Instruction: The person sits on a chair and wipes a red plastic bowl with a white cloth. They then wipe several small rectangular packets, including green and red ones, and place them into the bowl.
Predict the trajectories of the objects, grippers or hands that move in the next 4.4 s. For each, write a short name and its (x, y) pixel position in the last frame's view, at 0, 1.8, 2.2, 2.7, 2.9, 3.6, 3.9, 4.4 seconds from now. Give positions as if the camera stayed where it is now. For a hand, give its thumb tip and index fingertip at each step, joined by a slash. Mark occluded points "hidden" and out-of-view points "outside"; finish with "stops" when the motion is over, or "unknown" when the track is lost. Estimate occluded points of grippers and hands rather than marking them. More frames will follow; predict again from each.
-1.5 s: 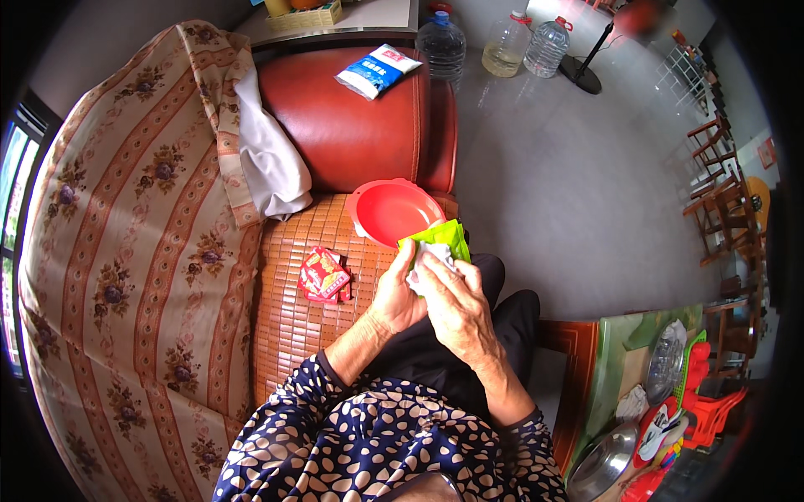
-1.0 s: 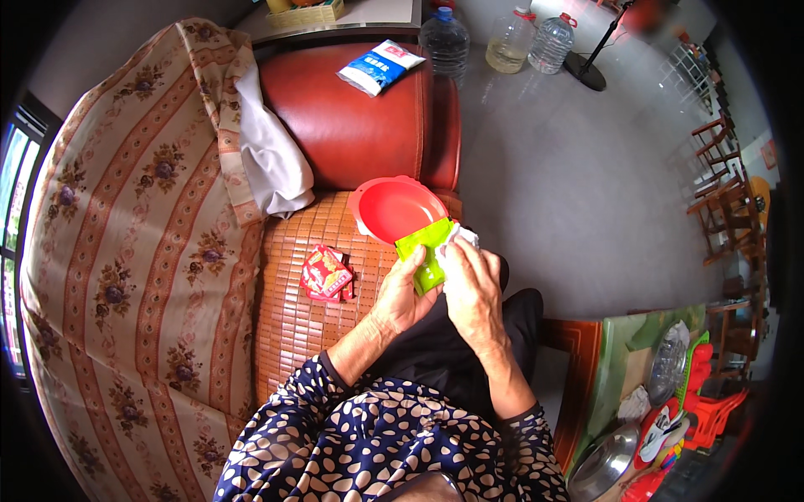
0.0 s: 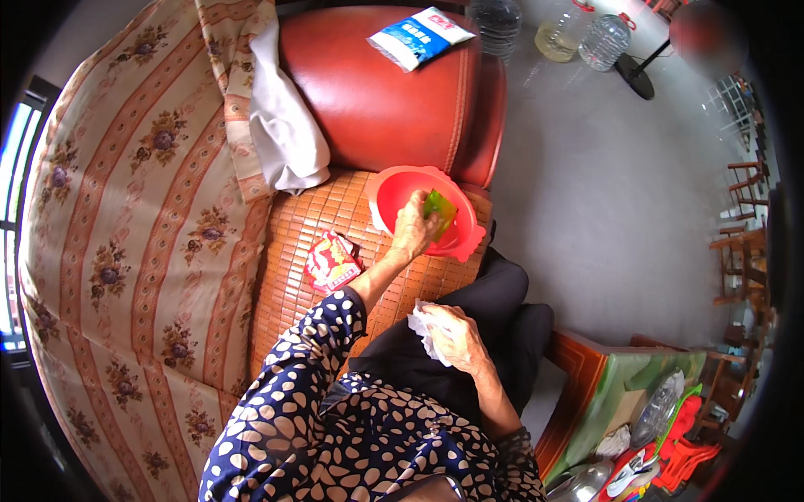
crumpled white cloth: (425, 328) (429, 300) (455, 273) (427, 288) (437, 268) (462, 257) (450, 293) (439, 250)
red printed packet: (333, 261) (417, 319) (433, 312) (418, 324) (428, 306) (435, 288) (440, 278) (429, 296)
left hand: (435, 211)/(427, 193) (414, 279)/(451, 276) (415, 273)/(460, 268) (390, 263)/(459, 259) (397, 261)/(462, 258) (414, 251)/(464, 246) (406, 242)/(464, 245) (395, 245)/(456, 242)
right hand: (431, 327)/(425, 310) (427, 329)/(427, 310) (457, 299)/(469, 276) (425, 316)/(417, 291) (438, 292)/(434, 265) (460, 284)/(469, 256) (448, 320)/(451, 295) (436, 280)/(438, 254)

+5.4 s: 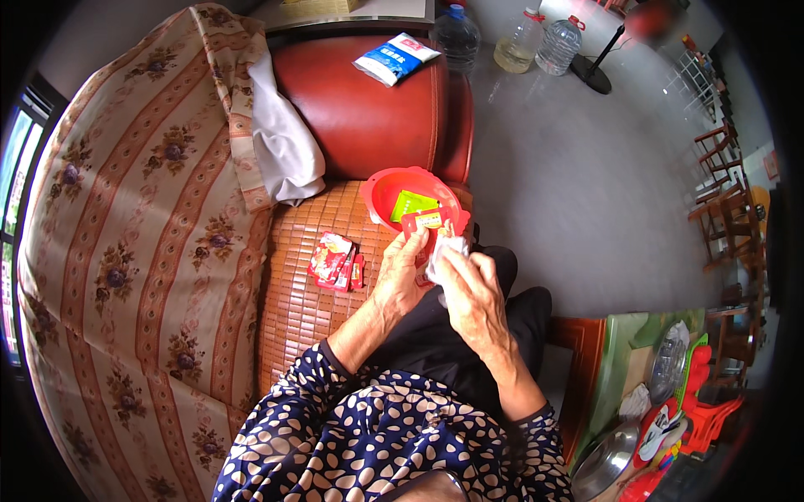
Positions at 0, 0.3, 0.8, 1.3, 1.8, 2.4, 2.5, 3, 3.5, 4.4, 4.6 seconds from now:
crumpled white cloth: (446, 255) (501, 269) (444, 246) (441, 230) (444, 236) (481, 221) (475, 232) (452, 281) (450, 220) (478, 290) (493, 281)
red printed packet: (428, 240) (441, 250) (457, 239) (436, 266) (454, 229) (445, 252) (444, 253) (450, 255) (432, 260) (421, 256) (427, 264)
left hand: (422, 228)/(434, 221) (428, 230)/(434, 214) (412, 229)/(451, 227) (412, 227)/(450, 226) (404, 220)/(447, 220) (434, 235)/(450, 221) (433, 236)/(449, 222) (433, 245)/(452, 237) (410, 224)/(453, 220) (411, 235)/(426, 231) (409, 233)/(434, 234)
right hand: (450, 287)/(443, 259) (507, 265)/(508, 244) (443, 271)/(441, 248) (441, 258)/(439, 233) (441, 267)/(435, 244) (474, 255)/(475, 224) (470, 267)/(473, 235) (455, 309)/(448, 284) (444, 263)/(446, 225) (465, 309)/(477, 292) (491, 283)/(497, 271)

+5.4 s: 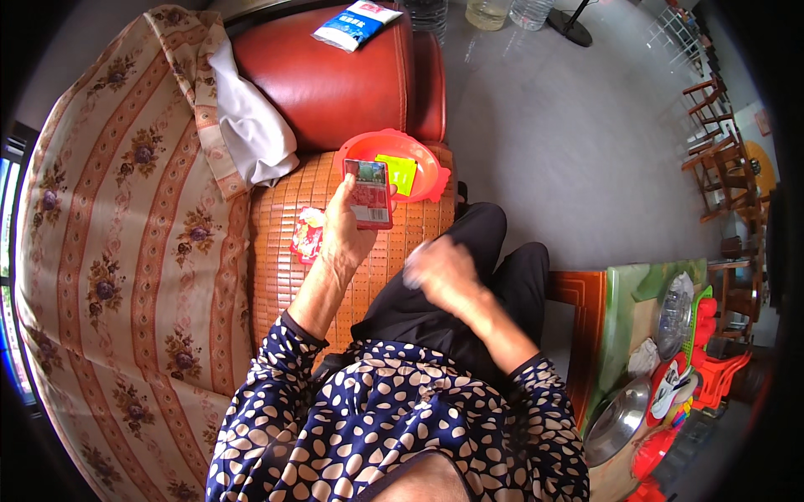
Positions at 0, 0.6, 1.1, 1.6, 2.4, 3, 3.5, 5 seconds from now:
crumpled white cloth: (416, 262) (425, 208) (452, 172) (423, 198) (435, 215) (431, 252) stops
red printed packet: (368, 195) (435, 192) (435, 217) (429, 196) (428, 203) (397, 166) (410, 174) (397, 174)
left hand: (346, 170)/(369, 168) (399, 182)/(436, 180) (415, 190)/(444, 188) (388, 187)/(432, 184) (415, 199)/(425, 189) (389, 166)/(389, 154) (397, 175)/(402, 160) (303, 229)/(300, 228)
right hand: (427, 273)/(422, 275) (432, 232)/(421, 218) (451, 196)/(451, 174) (424, 231)/(418, 206) (435, 246)/(431, 220) (437, 262)/(432, 247) (437, 257)/(432, 241) (441, 254)/(436, 239)

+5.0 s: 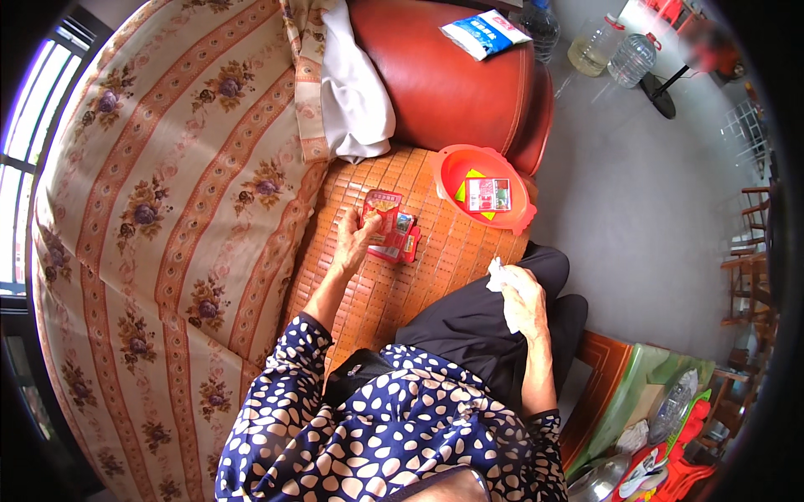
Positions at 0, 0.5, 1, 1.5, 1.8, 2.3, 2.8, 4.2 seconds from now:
crumpled white cloth: (501, 281) (497, 273) (551, 243) (559, 218) (593, 219) (557, 227) (556, 243) (556, 247)
red printed packet: (381, 215) (511, 258) (530, 266) (533, 258) (551, 254) (554, 230) (559, 240) (534, 278)
left hand: (378, 216)/(374, 214) (491, 256)/(509, 248) (523, 242)/(547, 247) (525, 233)/(548, 236) (535, 228)/(561, 233) (524, 222)/(554, 231) (525, 227)/(557, 239) (525, 242)/(557, 256)
right hand: (504, 284)/(504, 269) (495, 301)/(501, 282) (547, 270)/(552, 247) (554, 242)/(557, 218) (583, 245)/(597, 224) (543, 258)/(545, 236) (542, 271)/(546, 250) (543, 273)/(546, 252)

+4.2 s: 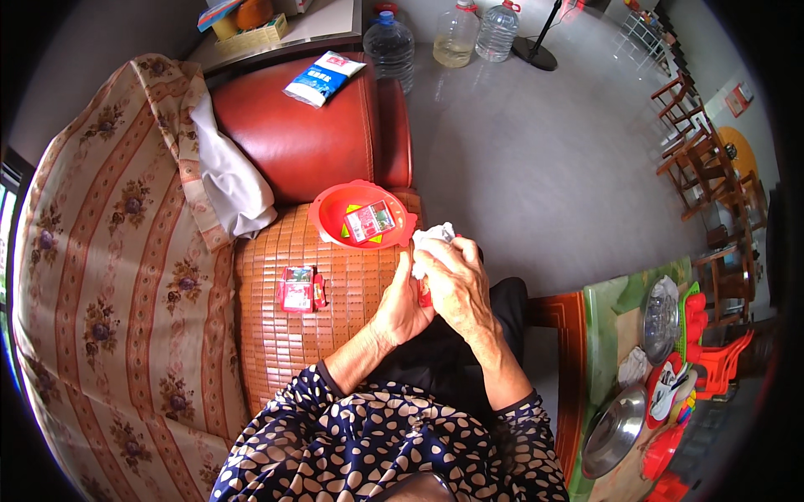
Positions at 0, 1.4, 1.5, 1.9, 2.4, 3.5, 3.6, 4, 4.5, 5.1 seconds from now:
crumpled white cloth: (430, 243) (428, 270) (436, 251) (472, 282) (424, 267) (441, 238) (444, 238) (432, 270) (438, 240) (411, 281)
red printed packet: (426, 279) (436, 259) (426, 277) (445, 267) (427, 262) (418, 270) (420, 269) (422, 262) (414, 268) (426, 267)
left hand: (403, 252)/(444, 250) (395, 251)/(437, 252) (408, 256)/(445, 255) (428, 258)/(443, 247) (398, 248)/(433, 248) (399, 247)/(435, 242) (399, 246)/(435, 240) (395, 251)/(427, 244) (395, 250)/(423, 242) (382, 249)/(424, 247)
right hand: (428, 272)/(422, 252) (428, 300)/(423, 280) (434, 279)/(429, 259) (464, 260)/(462, 245) (424, 293)/(422, 276) (438, 264)/(442, 241) (440, 263)/(446, 240) (429, 296)/(434, 272) (439, 265)/(441, 240) (411, 316)/(407, 294)

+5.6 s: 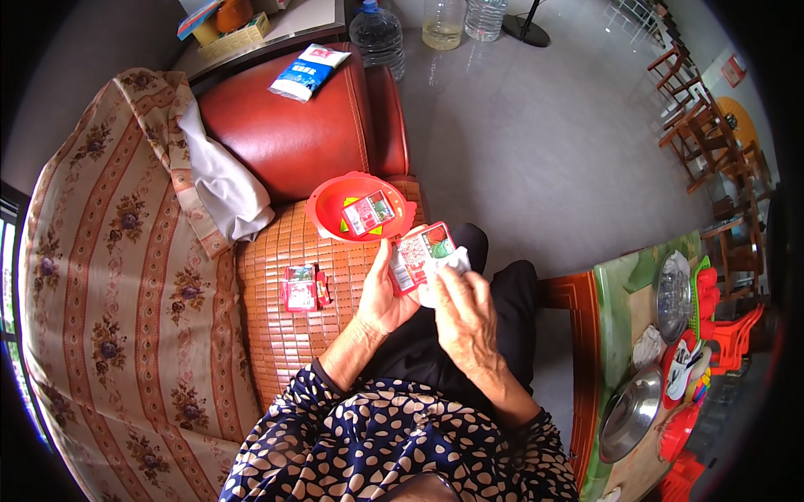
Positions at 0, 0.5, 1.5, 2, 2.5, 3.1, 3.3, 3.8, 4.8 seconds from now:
crumpled white cloth: (446, 269) (454, 252) (415, 245) (438, 241) (410, 296) (433, 298) (441, 270) (396, 273) (452, 229)
left hand: (379, 237)/(423, 228) (385, 239)/(431, 231) (384, 237)/(434, 229) (392, 242)/(426, 229) (389, 243)/(426, 235) (398, 247)/(425, 235) (381, 240)/(426, 235) (362, 239)/(417, 242) (394, 246)/(429, 241)
right hand: (440, 303)/(437, 276) (452, 280)/(454, 251) (421, 282)/(411, 252) (444, 275)/(435, 247) (434, 307)/(415, 289) (444, 313)/(432, 288) (456, 286)/(450, 262) (408, 301)/(394, 273) (446, 261)/(446, 233)

